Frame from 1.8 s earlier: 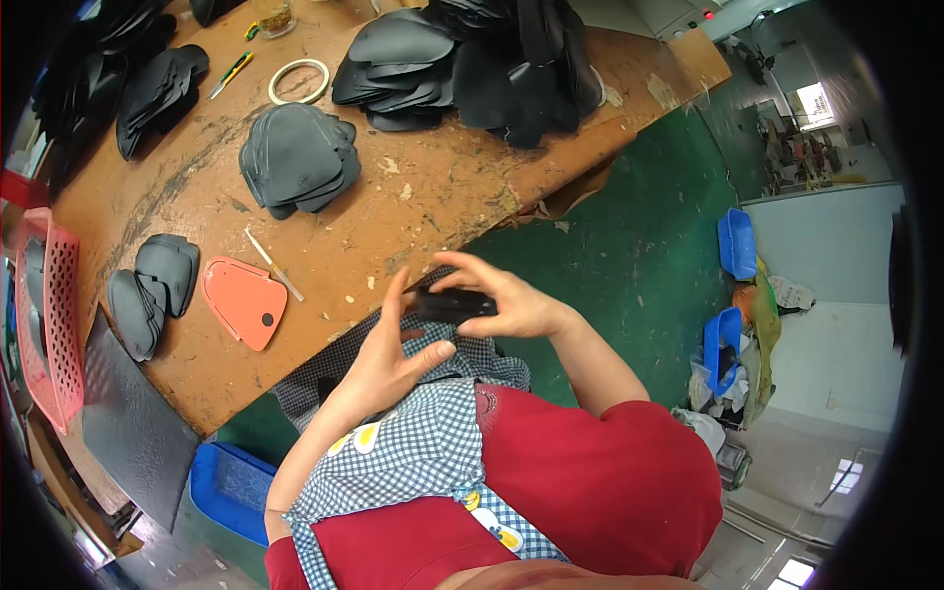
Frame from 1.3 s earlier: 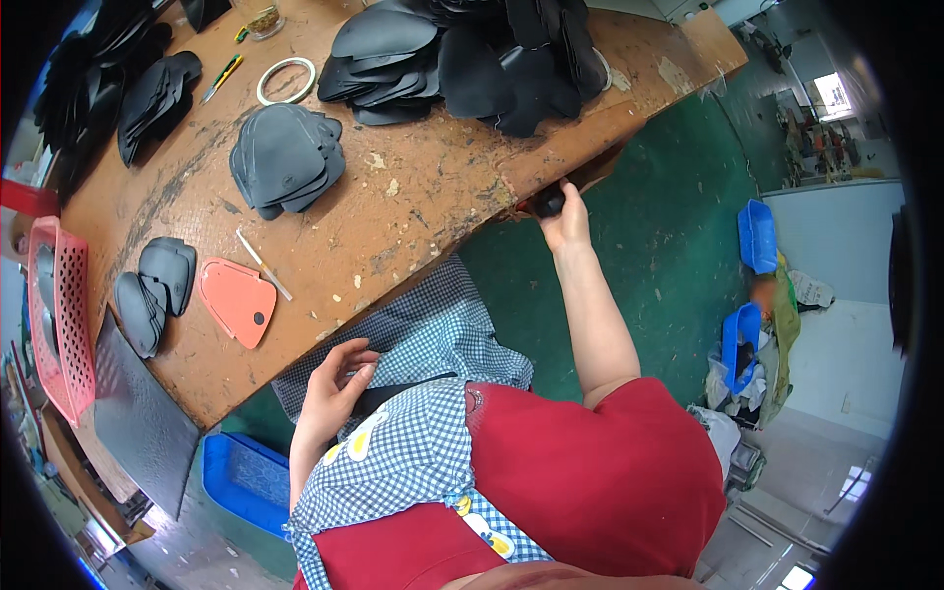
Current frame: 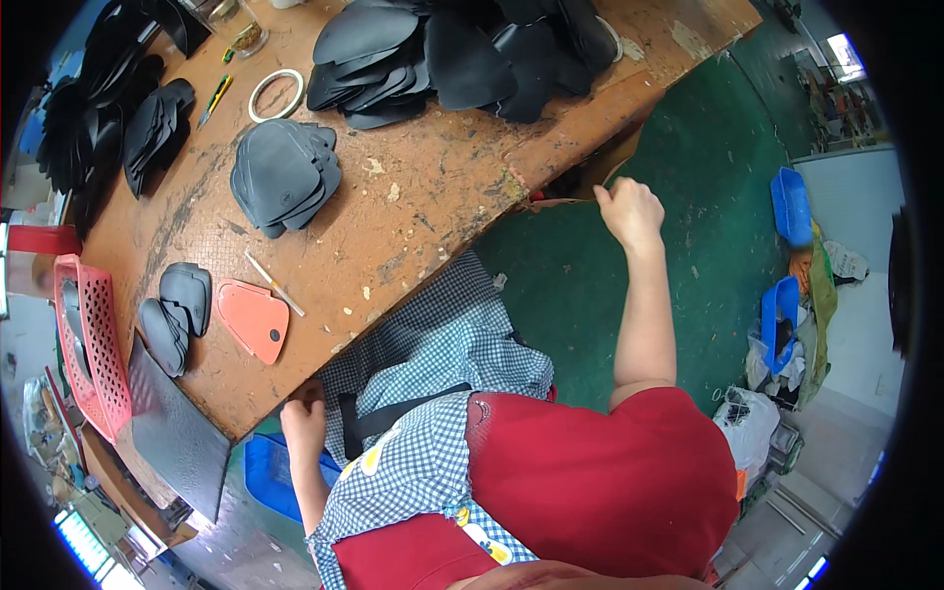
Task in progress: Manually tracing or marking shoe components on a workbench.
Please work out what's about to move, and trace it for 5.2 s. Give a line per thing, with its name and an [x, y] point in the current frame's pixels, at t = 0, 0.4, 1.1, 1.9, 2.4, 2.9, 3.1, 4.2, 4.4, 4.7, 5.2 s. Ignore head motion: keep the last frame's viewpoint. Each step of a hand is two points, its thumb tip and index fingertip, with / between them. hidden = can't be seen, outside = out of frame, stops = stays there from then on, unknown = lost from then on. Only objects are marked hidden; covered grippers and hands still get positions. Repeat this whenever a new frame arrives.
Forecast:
orange plastic template: [254, 319] [254, 319] [254, 319] [254, 319] [254, 319] [254, 319] [254, 319] outside outside outside outside
white marking pen: [274, 283] [274, 283] [274, 283] [274, 283] [293, 122] [294, 44] [286, 48] outside outside outside outside
black leather shoe piece: hidden hidden hidden hidden hidden hidden hidden [241, 9] [351, 9] stops
black leather shoe piece: hidden hidden hidden hidden hidden hidden hidden hidden hidden [148, 64] [154, 19]
left hand: [319, 398]/[315, 386] [302, 374]/[305, 377] [263, 245]/[266, 239] [258, 331]/[263, 327] [207, 149]/[186, 142] [177, 88]/[167, 84] [165, 81]/[157, 78] [216, 72]/[223, 62] [236, 88]/[241, 83] [188, 54]/[183, 49] [165, 16]/[159, 14]
right hand: [593, 193]/[613, 196] [466, 244]/[472, 243] [414, 191]/[429, 196] [251, 165]/[254, 158] [225, 106]/[220, 96] [230, 34]/[218, 31] [220, 47]/[219, 39] outside outside outside outside

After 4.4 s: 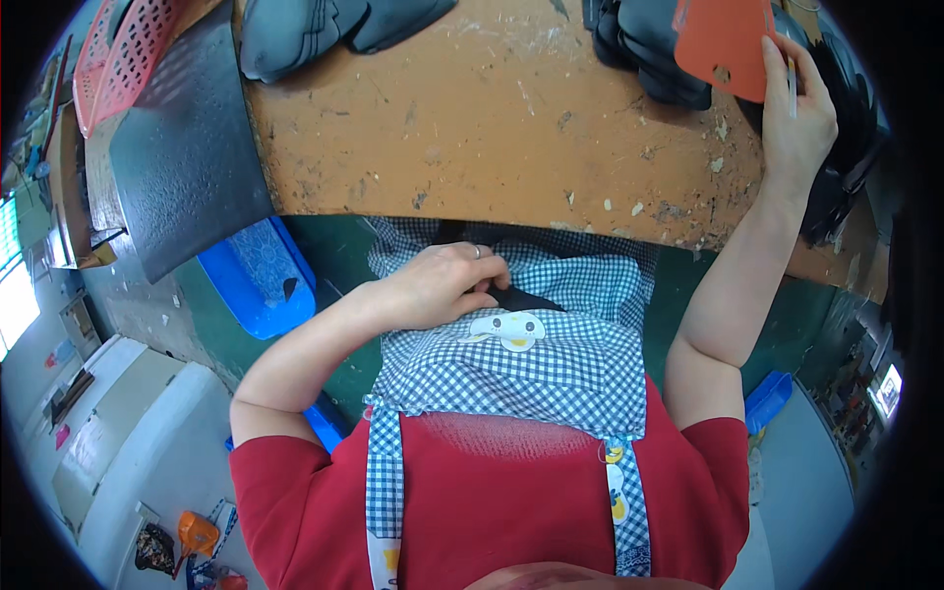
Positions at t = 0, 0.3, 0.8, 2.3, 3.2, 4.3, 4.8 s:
orange plastic template: [724, 38] [725, 39] outside outside outside stops
white marking pen: [792, 83] [795, 131] [792, 19] outside outside outside outside
left hand: [489, 302]/[503, 285] [456, 67]/[452, 30] unknown
right hand: [762, 45]/[772, 40] [788, 68]/[779, 60] unknown

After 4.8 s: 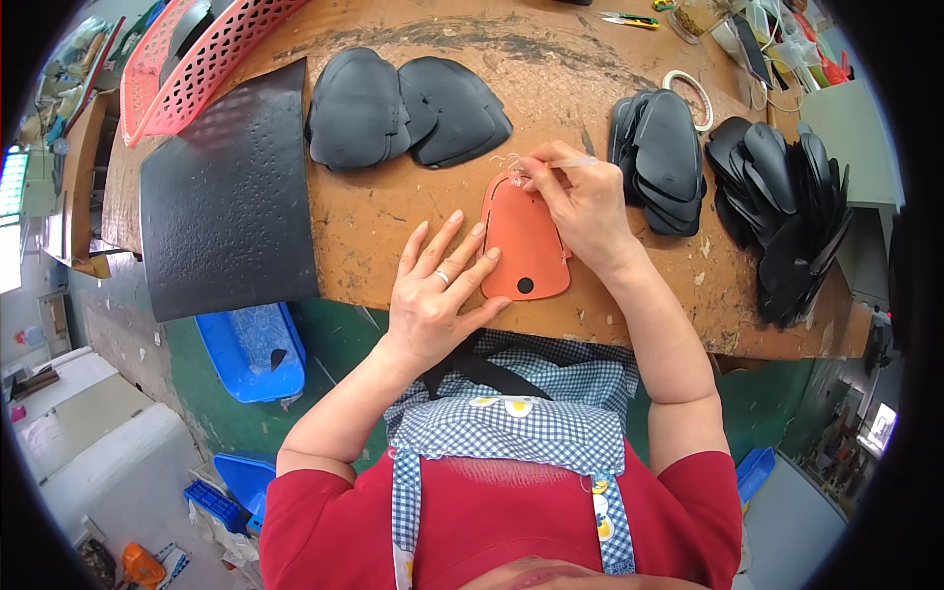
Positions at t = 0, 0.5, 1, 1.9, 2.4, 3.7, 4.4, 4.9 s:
orange plastic template: [524, 237] [524, 236] [524, 237] [698, 206] [521, 254] [503, 259] stops
white marking pen: [561, 164] [560, 178] [616, 268] [745, 241] [591, 266] [598, 190] [533, 195] [496, 248]
black leather shoe piece: [352, 109] [352, 109] [352, 109] [354, 118] [474, 239] hidden hidden hidden
left hand: [494, 299]/[495, 253] [494, 298]/[496, 251] [497, 302]/[494, 257] [321, 124]/[289, 123] [454, 267]/[422, 221] [477, 319]/[473, 272] stops
right hand: [526, 163]/[528, 163] [539, 172]/[540, 175] [579, 240]/[582, 229] [734, 210]/[730, 198] [557, 248]/[562, 209] [574, 197]/[567, 173] [498, 199]/[502, 197] [469, 274]/[466, 261]

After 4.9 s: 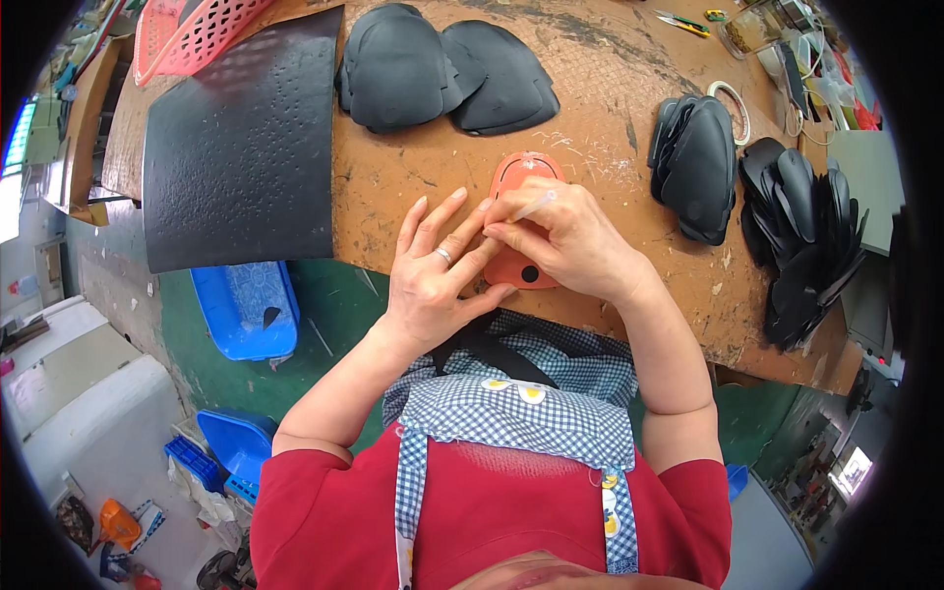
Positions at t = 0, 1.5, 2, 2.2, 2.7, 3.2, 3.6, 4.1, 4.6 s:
orange plastic template: [525, 221] [531, 215] [715, 155] [730, 178] [543, 222] [539, 216] [541, 217] [546, 217] hidden
white marking pen: [527, 208] [605, 187] [756, 185] [783, 248] [599, 222] [590, 215] [599, 211] [608, 150] [589, 157]
black leather shoe piece: [394, 69] [394, 69] [410, 54] [516, 157] [534, 150] hidden hidden hidden hidden
black leather shoe piece: hidden hidden hidden [494, 78] [425, 99] stops
left hand: [497, 286]/[500, 235] [496, 250]/[495, 199] [392, 39]/[355, 10] [465, 106]/[439, 51] [519, 282]/[516, 208] [515, 285]/[515, 223] stops
right hand: [496, 231]/[495, 218] [555, 228]/[584, 188] [741, 163]/[748, 162] [768, 192]/[755, 184] [580, 205]/[583, 178] [572, 201]/[574, 173] [587, 190]/[584, 162] [567, 142]/[560, 143] [550, 155]/[553, 151]

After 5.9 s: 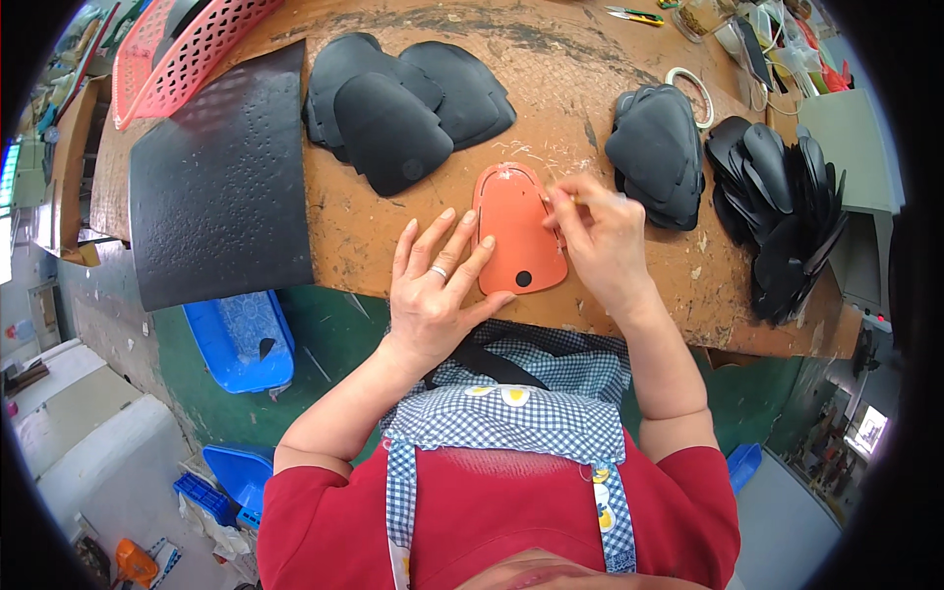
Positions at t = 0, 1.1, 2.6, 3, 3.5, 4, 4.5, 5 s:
orange plastic template: hidden [692, 175] [503, 232] stops
white marking pen: [578, 208] [746, 210] [553, 228] [562, 165] [546, 156] [536, 157] [510, 186] [583, 208]
right hand: [552, 194]/[551, 197] [729, 176]/[730, 171] [542, 210]/[540, 181] [523, 167]/[515, 156] [511, 162]/[510, 160] [507, 164]/[512, 162] [478, 206]/[479, 197] [547, 205]/[547, 207]

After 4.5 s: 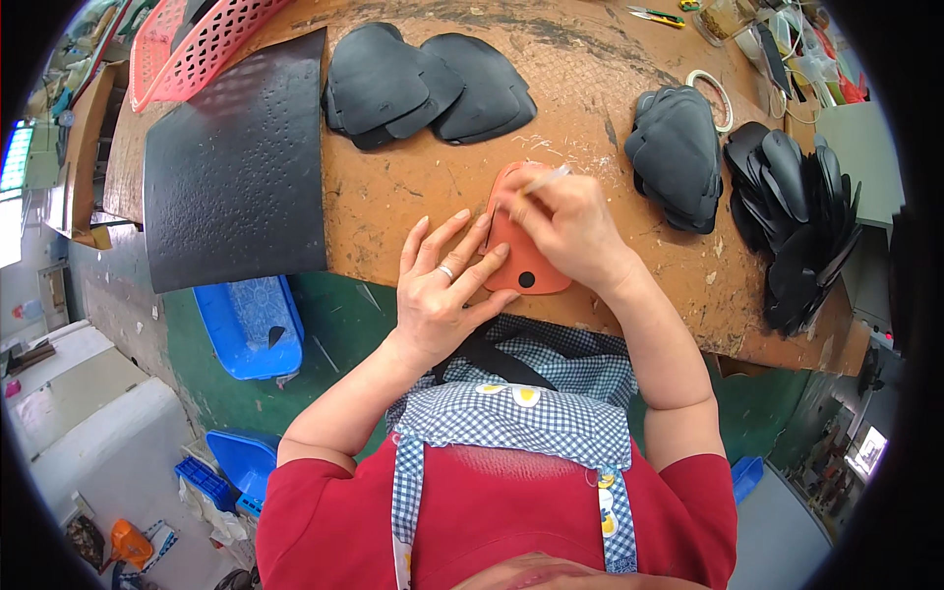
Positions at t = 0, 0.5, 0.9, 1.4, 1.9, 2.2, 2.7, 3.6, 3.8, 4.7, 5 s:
orange plastic template: [527, 236] [529, 230] [526, 228] [555, 218] [508, 264] [493, 260] [696, 205] [588, 217] [544, 233] [519, 228] [521, 227]
white marking pen: [535, 184] [606, 210] [611, 221] [622, 238] [550, 254] [532, 249] [751, 247] [664, 235] [616, 243] [566, 230] [618, 183]
black leather shoe piece: hidden hidden hidden [499, 234] [513, 200] [493, 196] [687, 154] stops
black leather shoe piece: [375, 78] [375, 78] [375, 78] [367, 79] [381, 70] [365, 68] [377, 75] [504, 221] [492, 207] hidden hidden
left hand: [501, 291]/[503, 248] [502, 292]/[502, 250] [503, 295]/[504, 251] [370, 109]/[312, 89] [381, 101]/[326, 68] [369, 104]/[316, 64] [374, 109]/[337, 97] [482, 250]/[461, 217] [478, 253]/[476, 227] [492, 296]/[493, 242] [492, 293]/[492, 242]
right hand: [502, 203]/[503, 194] [571, 205]/[571, 207] [582, 212]/[586, 205] [591, 213]/[610, 186] [534, 245]/[551, 233] [526, 235]/[537, 224] [727, 206]/[734, 215] [628, 220]/[633, 209] [580, 226]/[586, 215] [552, 214]/[554, 195] [585, 182]/[581, 160]

